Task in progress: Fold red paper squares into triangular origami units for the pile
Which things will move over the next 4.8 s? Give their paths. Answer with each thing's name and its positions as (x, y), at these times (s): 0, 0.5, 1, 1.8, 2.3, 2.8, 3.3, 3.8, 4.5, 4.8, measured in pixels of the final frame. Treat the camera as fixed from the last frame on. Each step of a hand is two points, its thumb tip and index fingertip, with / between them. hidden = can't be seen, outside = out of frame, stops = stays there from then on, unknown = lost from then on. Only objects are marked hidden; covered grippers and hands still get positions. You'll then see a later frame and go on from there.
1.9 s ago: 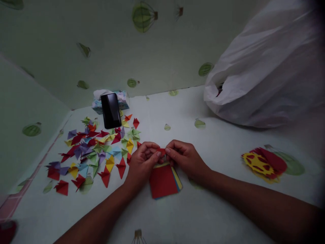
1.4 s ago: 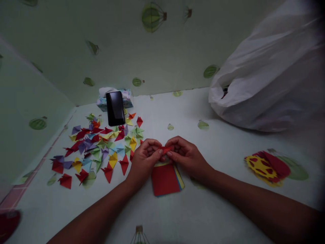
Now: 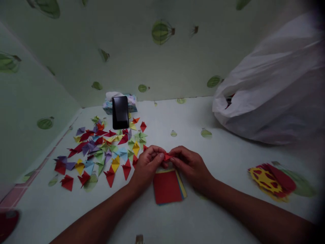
left hand: (166, 154)/(165, 154) (166, 155)/(164, 153) (167, 155)/(164, 154) (169, 156)/(164, 155) stops
right hand: (171, 158)/(170, 158) (173, 158)/(169, 161) (173, 158)/(171, 162) (177, 163)/(169, 166) (176, 162)/(171, 164) (175, 159)/(173, 161) (174, 158)/(172, 160) (174, 159)/(173, 159) (174, 161)/(175, 161) (176, 154)/(174, 155)

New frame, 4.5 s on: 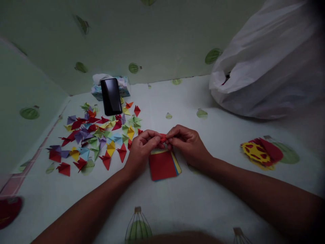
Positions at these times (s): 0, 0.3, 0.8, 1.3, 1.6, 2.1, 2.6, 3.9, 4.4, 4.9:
left hand: (162, 137)/(161, 138) (164, 136)/(156, 134) (165, 137)/(161, 142) (166, 142)/(167, 139) (164, 141)/(167, 142) (161, 134)/(161, 138) (163, 136)/(162, 139) stops
right hand: (168, 141)/(169, 140) (169, 133)/(167, 134) (166, 138)/(169, 144) (167, 136)/(174, 144) (168, 134)/(172, 143) (164, 136)/(168, 141) (163, 139)/(169, 143) (163, 141)/(166, 142) (162, 145)/(166, 148) (165, 137)/(168, 142)

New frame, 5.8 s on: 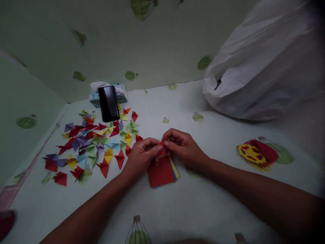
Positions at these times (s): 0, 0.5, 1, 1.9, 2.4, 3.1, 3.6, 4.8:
small red folded origami piece: (162, 147) (161, 147) (161, 145) (161, 146) (160, 144) (161, 145) (158, 143) (155, 184)
left hand: (165, 146)/(162, 148) (163, 145)/(159, 150) (164, 146)/(159, 143) (161, 146)/(159, 147) (163, 145)/(159, 143) (164, 146)/(160, 149) (161, 146)/(157, 150) (163, 191)/(156, 187)
right hand: (163, 143)/(163, 143) (164, 147)/(163, 146) (163, 145)/(164, 144) (162, 145)/(164, 147) (163, 143)/(166, 147) (163, 141)/(168, 148) (158, 149)/(165, 154) (158, 188)/(166, 193)

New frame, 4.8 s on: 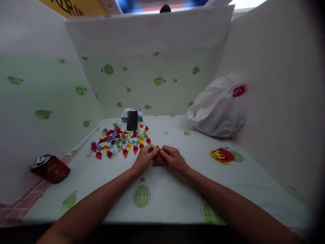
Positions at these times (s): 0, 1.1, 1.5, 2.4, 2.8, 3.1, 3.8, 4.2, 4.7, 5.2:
small red folded origami piece: (158, 149) (161, 154) (160, 154) (160, 155) (159, 154) (160, 155) (161, 155) (161, 155) (159, 152) (155, 148)
left hand: (161, 148)/(158, 153) (164, 156)/(161, 160) (160, 152)/(158, 157) (163, 153)/(160, 159) (163, 155)/(159, 160) (162, 156)/(158, 161) (163, 156)/(159, 163) (163, 156)/(162, 161) (157, 151)/(156, 155) (157, 148)/(156, 151)
right hand: (159, 152)/(163, 157) (161, 151)/(164, 157) (162, 149)/(165, 156) (160, 151)/(165, 159) (160, 152)/(165, 160) (161, 152)/(164, 161) (162, 152)/(166, 160) (162, 153)/(167, 161) (170, 142)/(169, 144) (160, 150)/(159, 154)

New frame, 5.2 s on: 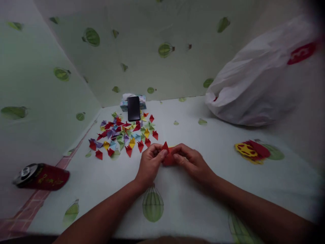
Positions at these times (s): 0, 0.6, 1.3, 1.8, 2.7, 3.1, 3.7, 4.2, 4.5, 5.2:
small red folded origami piece: (166, 150) (169, 160) (172, 153) (171, 152) (172, 153) stops
left hand: (169, 150)/(167, 153) (170, 151)/(168, 162) (173, 151)/(171, 156) (172, 153)/(170, 153) (172, 154)/(171, 153) stops
right hand: (173, 154)/(172, 157) (172, 161)/(176, 169) (175, 151)/(177, 157) (176, 156)/(176, 160) (177, 156)/(174, 158) (176, 156)/(173, 157) (178, 155)/(178, 160) (179, 154)/(176, 153) (178, 155)/(177, 154) (175, 155)/(175, 156)

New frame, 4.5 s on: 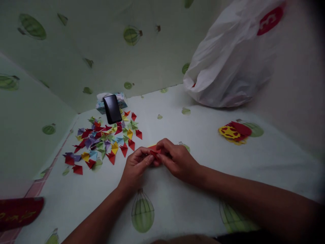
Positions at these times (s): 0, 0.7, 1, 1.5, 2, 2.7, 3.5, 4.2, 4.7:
right hand: (160, 155)/(158, 155) (156, 157)/(156, 157) (155, 159)/(156, 159) (155, 159)/(157, 158) (156, 159)/(158, 162) stops

